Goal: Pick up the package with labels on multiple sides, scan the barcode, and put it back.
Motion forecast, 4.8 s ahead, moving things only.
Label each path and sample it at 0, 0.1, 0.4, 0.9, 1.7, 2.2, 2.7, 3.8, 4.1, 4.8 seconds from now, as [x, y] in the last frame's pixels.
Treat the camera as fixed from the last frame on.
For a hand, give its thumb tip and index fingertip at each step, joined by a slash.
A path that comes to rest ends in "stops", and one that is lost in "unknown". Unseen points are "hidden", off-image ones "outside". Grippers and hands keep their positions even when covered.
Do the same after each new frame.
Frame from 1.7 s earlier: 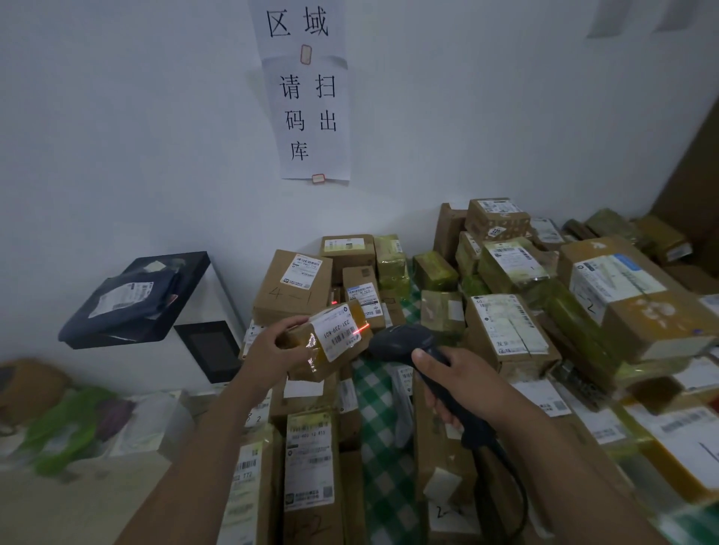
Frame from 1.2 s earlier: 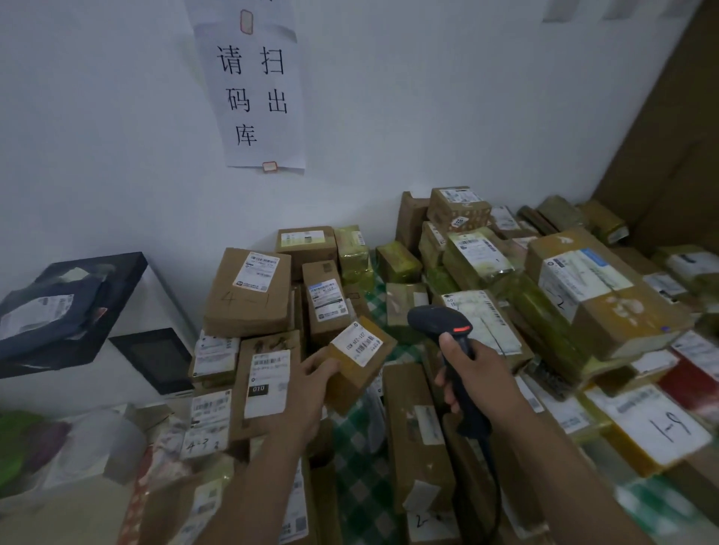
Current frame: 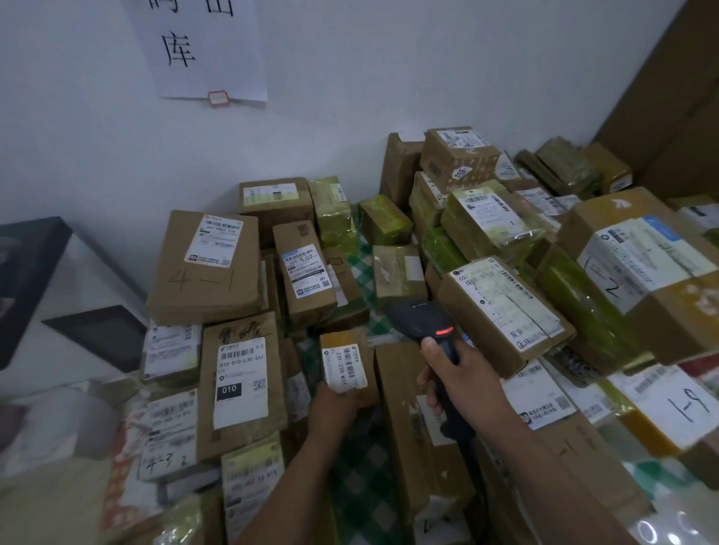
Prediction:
black handheld barcode scanner: [431, 329] [429, 329] [415, 333] [426, 338] [397, 305] [409, 299] [443, 306] [429, 322] [507, 261] [475, 212]
small orange-brown box: [348, 367] [341, 369] [343, 375] [355, 374] [348, 387] stops
long narrow cardboard box: [304, 271] [304, 271] [304, 271] [304, 271] [307, 263] [344, 278] [360, 301] [271, 313] [335, 309] [410, 250]
left hand: [352, 386]/[343, 380] [351, 381]/[322, 362] [338, 364]/[313, 330] [362, 367]/[326, 341] [344, 297]/[291, 279] [368, 335]/[319, 310] [363, 360]/[330, 306] [307, 386]/[221, 327] [344, 368]/[287, 316] [406, 285]/[397, 270]
right hand: [421, 339]/[428, 370] [420, 337]/[427, 367] [405, 340]/[415, 373] [417, 347]/[426, 382] [384, 315]/[392, 329] [397, 311]/[395, 325] [435, 321]/[414, 332] [430, 318]/[424, 374] [507, 254]/[480, 320] [464, 213]/[456, 243]

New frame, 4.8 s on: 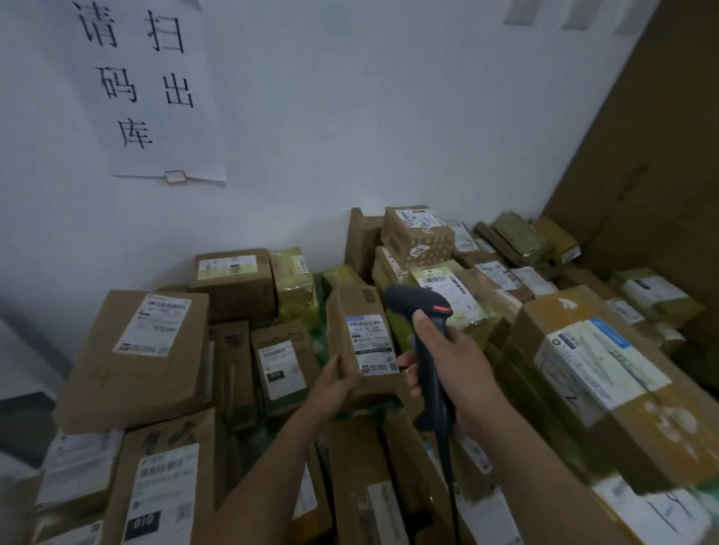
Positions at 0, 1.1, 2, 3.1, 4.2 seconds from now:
black handheld barcode scanner: [425, 311] [391, 321] [381, 423] [136, 415] [408, 293]
flat cardboard box with green stripe: [285, 365] [289, 358] [250, 439] [90, 385] [341, 323]
left hand: [365, 373]/[356, 355] [332, 380]/[275, 366] [249, 492]/[227, 462] [113, 447]/[97, 409] [335, 349]/[330, 330]
right hand: [413, 312]/[407, 343] [379, 324]/[382, 346] [390, 441]/[347, 400] [86, 422]/[157, 480] [406, 290]/[385, 324]

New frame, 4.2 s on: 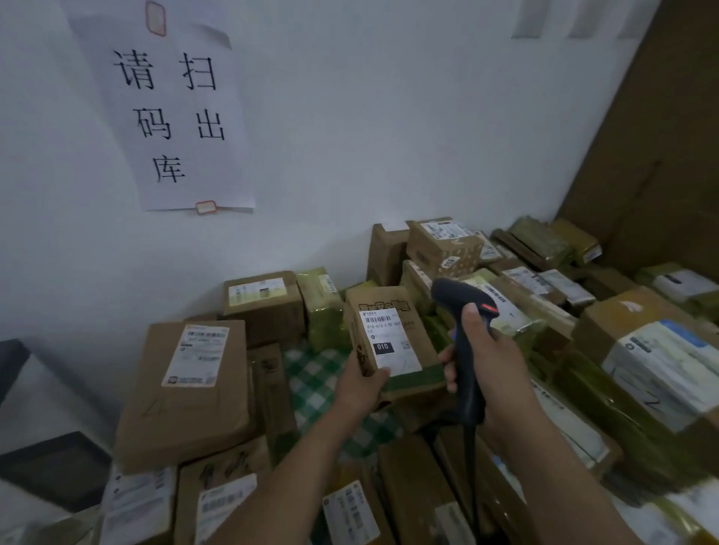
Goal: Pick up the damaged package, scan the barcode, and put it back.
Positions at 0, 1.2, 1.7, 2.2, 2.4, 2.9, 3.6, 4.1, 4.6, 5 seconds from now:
black handheld barcode scanner: [469, 307] [398, 324] [401, 325] [377, 318] [396, 311] [392, 362] [342, 451] [399, 372] [404, 322] [394, 317]
pale yellow tape-wrapped package: [319, 293] [319, 293] [320, 293] [313, 320] [318, 357] [288, 384] [221, 381] [273, 375] [337, 366] [349, 373]
left hand: [385, 367]/[375, 348] [341, 311]/[315, 292] [345, 309]/[317, 300] [314, 335]/[286, 306] [285, 378]/[256, 329] [237, 418]/[217, 374] [191, 422]/[149, 377] [252, 401]/[222, 378] [332, 372]/[316, 370] [349, 386]/[340, 393]
right hand: [468, 304]/[447, 339] [389, 326]/[387, 350] [396, 325]/[391, 348] [370, 323]/[367, 348] [388, 313]/[378, 331] [385, 371]/[373, 394] [341, 467]/[361, 505] [394, 383]/[399, 428] [400, 323]/[394, 353] [390, 318]/[387, 344]

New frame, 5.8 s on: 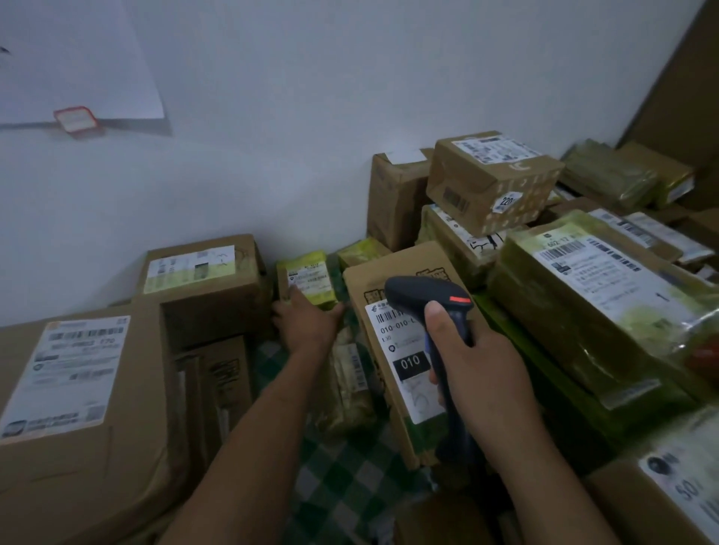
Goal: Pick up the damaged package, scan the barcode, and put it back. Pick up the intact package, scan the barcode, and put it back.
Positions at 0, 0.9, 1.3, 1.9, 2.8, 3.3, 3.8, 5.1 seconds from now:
black handheld barcode scanner: [436, 303] hidden hidden hidden hidden [424, 274] [418, 295] [228, 359]
bright yellow tape-wrapped package: [309, 283] [116, 540] hidden hidden outside [287, 329] [325, 299] [294, 305]
left hand: [342, 303]/[290, 285] outside/[55, 386] unknown

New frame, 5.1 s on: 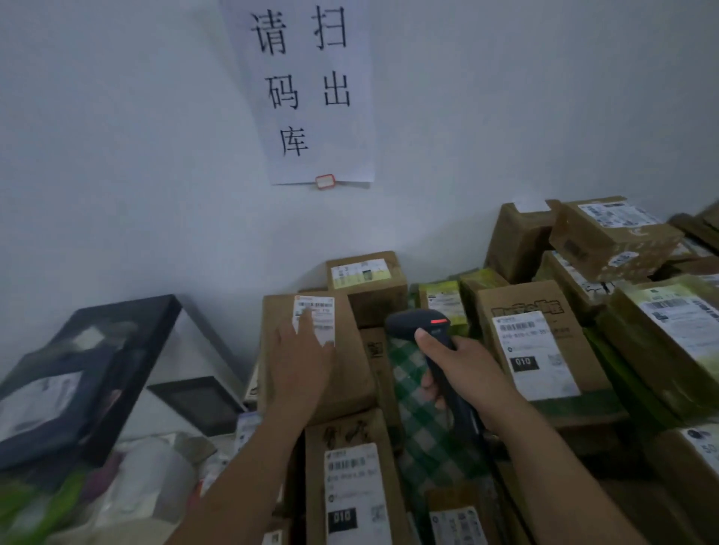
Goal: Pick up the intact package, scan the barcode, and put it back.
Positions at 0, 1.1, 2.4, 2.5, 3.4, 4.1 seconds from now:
black handheld barcode scanner: [425, 330] [440, 395] [592, 413] [591, 390] [528, 359] [527, 360]
flat cardboard box marked 4-1: [316, 354] [298, 358] [371, 383] [391, 379] [449, 376] [411, 350]
left hand: [329, 337]/[305, 308] [277, 443]/[233, 405] [332, 455]/[294, 406] [357, 428]/[326, 387] [447, 403]/[390, 372] [432, 361]/[393, 317]
right hand: [416, 332]/[418, 364] [438, 400]/[438, 460] [588, 417]/[550, 461] [582, 396]/[556, 436] [517, 362]/[520, 397] [519, 362]/[524, 398]

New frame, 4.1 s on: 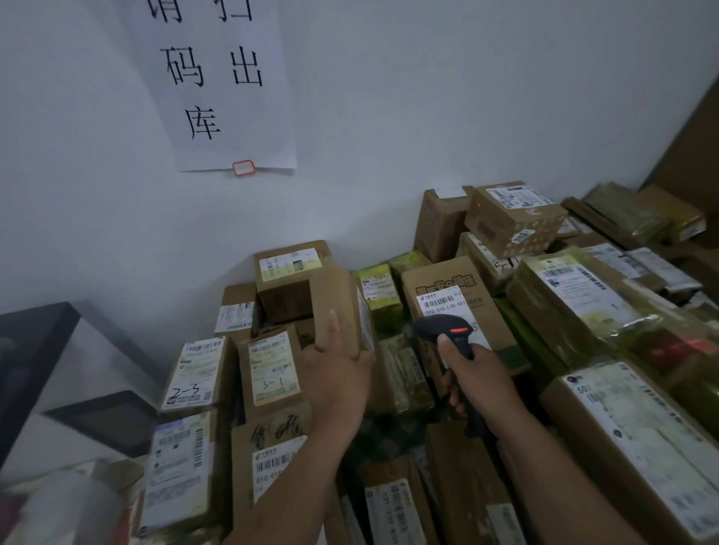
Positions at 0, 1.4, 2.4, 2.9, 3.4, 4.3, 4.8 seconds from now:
black handheld barcode scanner: [447, 334] [372, 302] [370, 294] [380, 274] [358, 356] [310, 544] [500, 314]
flat cardboard box marked 4-1: [348, 337] [365, 381] stops
cardboard box with yellow-white label: [293, 276] [300, 275] [325, 274] [299, 257] [253, 312] [171, 451] [290, 320]
left hand: [364, 344]/[322, 304] [297, 293]/[273, 270] [315, 287]/[296, 268] [283, 277]/[277, 272] [204, 286]/[228, 272] [98, 403]/[157, 355] [228, 299]/[249, 315]
right hand: [440, 336]/[445, 369] [364, 304]/[366, 329] [365, 296]/[362, 313] [377, 276]/[378, 311] [349, 384]/[374, 404] outside [491, 319]/[480, 381]

